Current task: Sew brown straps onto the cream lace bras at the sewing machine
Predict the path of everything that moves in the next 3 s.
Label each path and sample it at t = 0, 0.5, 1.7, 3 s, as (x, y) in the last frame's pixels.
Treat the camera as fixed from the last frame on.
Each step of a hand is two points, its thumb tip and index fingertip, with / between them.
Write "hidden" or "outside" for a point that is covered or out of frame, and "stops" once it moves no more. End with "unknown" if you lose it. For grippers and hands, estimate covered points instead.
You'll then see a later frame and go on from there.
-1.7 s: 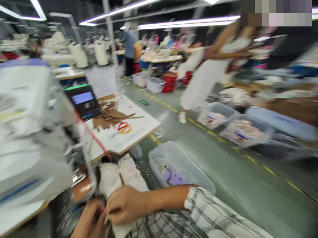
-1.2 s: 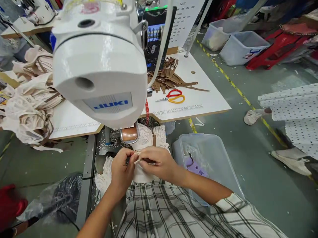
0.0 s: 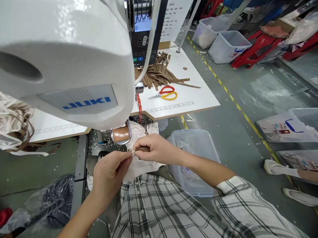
cream lace bra with brown straps: (139, 153) (138, 154) (127, 152) (135, 140)
left hand: (128, 158)/(132, 157) (129, 156)/(132, 152) (111, 146)/(117, 137) (117, 140)/(119, 130)
right hand: (138, 153)/(136, 156) (137, 155)/(136, 160) (126, 137)/(121, 132) (128, 124)/(121, 123)

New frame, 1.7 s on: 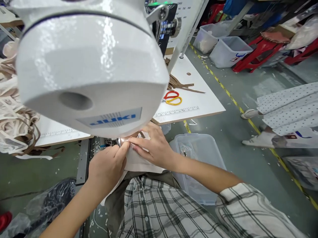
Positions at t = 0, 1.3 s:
cream lace bra with brown straps: (137, 160) (144, 147)
left hand: (119, 153)/(126, 143) (126, 147)/(128, 137)
right hand: (136, 144)/(130, 139) (137, 131)/(130, 129)

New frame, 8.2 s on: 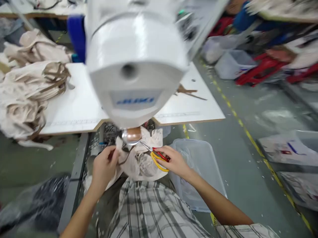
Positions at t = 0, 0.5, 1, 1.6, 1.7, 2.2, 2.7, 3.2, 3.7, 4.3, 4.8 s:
cream lace bra with brown straps: (139, 161) (149, 163) (163, 166) (148, 148) (149, 148) (151, 146) (149, 145) (149, 146) (145, 147) (143, 147) (144, 159)
scissors with red and yellow handles: (156, 155) (172, 99) (169, 106) stops
right hand: (157, 159)/(152, 152) (169, 111)/(170, 107) (152, 155)/(147, 158) (138, 125)/(141, 126) (138, 124)/(139, 124) (136, 118)/(139, 121) (135, 117)/(136, 120) (135, 117)/(134, 118) (132, 118)/(131, 117) (136, 120)/(135, 121) (145, 166)/(146, 165)

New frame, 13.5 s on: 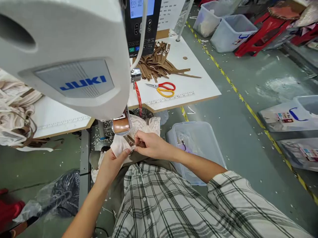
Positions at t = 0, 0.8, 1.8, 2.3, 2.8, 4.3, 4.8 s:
cream lace bra with brown straps: (130, 139) (132, 137) (99, 143) (110, 135) (114, 131) (119, 131) (121, 140)
left hand: (131, 149)/(131, 144) (132, 149)/(130, 151) (103, 169)/(104, 137) (118, 143)/(122, 132) (120, 140)/(121, 126) (123, 136)/(118, 122) (125, 134)/(118, 120)
right hand: (137, 148)/(137, 144) (135, 150)/(135, 150) (119, 134)/(125, 136) (124, 126)/(133, 125) (126, 121)/(124, 123) unknown

